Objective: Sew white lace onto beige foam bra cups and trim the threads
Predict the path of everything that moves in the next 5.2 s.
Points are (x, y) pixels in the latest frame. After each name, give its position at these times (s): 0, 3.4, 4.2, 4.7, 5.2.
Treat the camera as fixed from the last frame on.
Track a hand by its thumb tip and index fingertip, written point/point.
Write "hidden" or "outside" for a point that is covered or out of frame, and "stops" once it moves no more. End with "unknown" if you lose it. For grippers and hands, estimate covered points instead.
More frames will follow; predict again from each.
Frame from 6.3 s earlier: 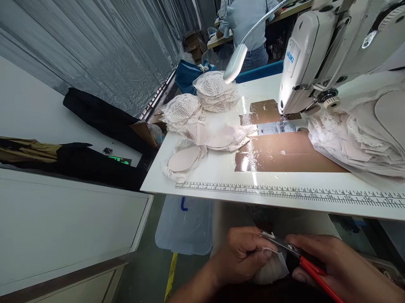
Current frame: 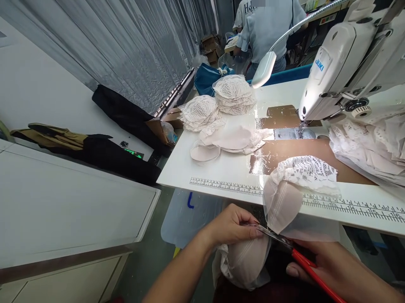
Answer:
red-handled scissors: (296, 253) hidden hidden (352, 292) (335, 283)
beige bra cup piece with white lace: (269, 223) hidden hidden (291, 265) (287, 259)

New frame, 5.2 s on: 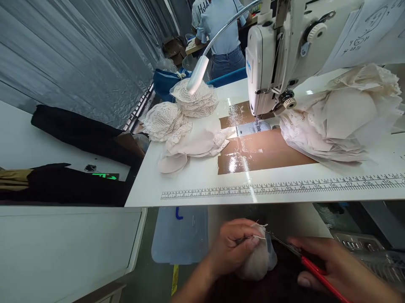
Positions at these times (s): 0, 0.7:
red-handled scissors: (304, 260) (296, 256)
left hand: (260, 240)/(268, 239) (265, 247)/(274, 245)
right hand: (297, 277)/(281, 250) (292, 272)/(283, 260)

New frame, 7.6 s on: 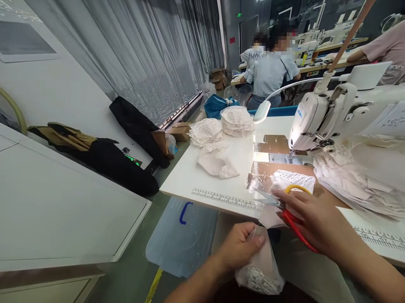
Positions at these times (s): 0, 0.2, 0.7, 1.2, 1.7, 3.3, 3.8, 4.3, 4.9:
red-handled scissors: (288, 210) (339, 267) (295, 265) (288, 263) (290, 264) hidden (322, 291) (302, 283) (298, 280)
beige bra cup piece with white lace: (267, 236) (270, 225) (268, 228) (266, 228) (266, 229) (258, 264) (256, 273) (258, 276) (258, 276)
left hand: (266, 239)/(266, 243) (264, 234)/(268, 240) (262, 238)/(262, 246) (262, 238)/(263, 249) (264, 238)/(259, 252) (269, 248)/(270, 259) (266, 253)/(274, 261) (271, 260)/(280, 267) (271, 259)/(280, 264)
right hand: (290, 212)/(275, 194) (323, 257)/(302, 230) (293, 279)/(278, 260) (280, 274)/(275, 265) (277, 270)/(276, 268) unknown

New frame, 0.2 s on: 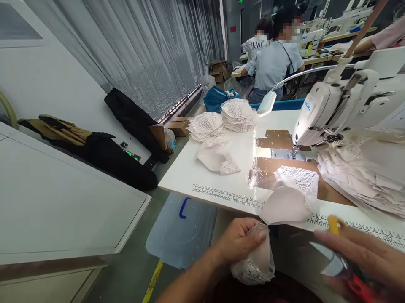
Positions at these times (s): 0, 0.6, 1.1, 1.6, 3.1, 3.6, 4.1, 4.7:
red-handled scissors: (345, 268) (297, 263) (290, 261) (291, 261) hidden (323, 289) (303, 281) (299, 278)
beige bra cup piece with white lace: (272, 223) (269, 226) (268, 227) (268, 228) (260, 264) (257, 272) (260, 275) (259, 275)
left hand: (266, 233)/(269, 238) (264, 236)/(263, 244) (264, 237)/(264, 247) (266, 237)/(260, 250) (272, 248)/(272, 258) (268, 252)/(275, 260) (273, 259)/(281, 265) (273, 258)/(281, 262)
right hand: (327, 256)/(307, 230) (294, 276)/(279, 258) (282, 272)/(276, 263) (279, 268)/(277, 265) unknown

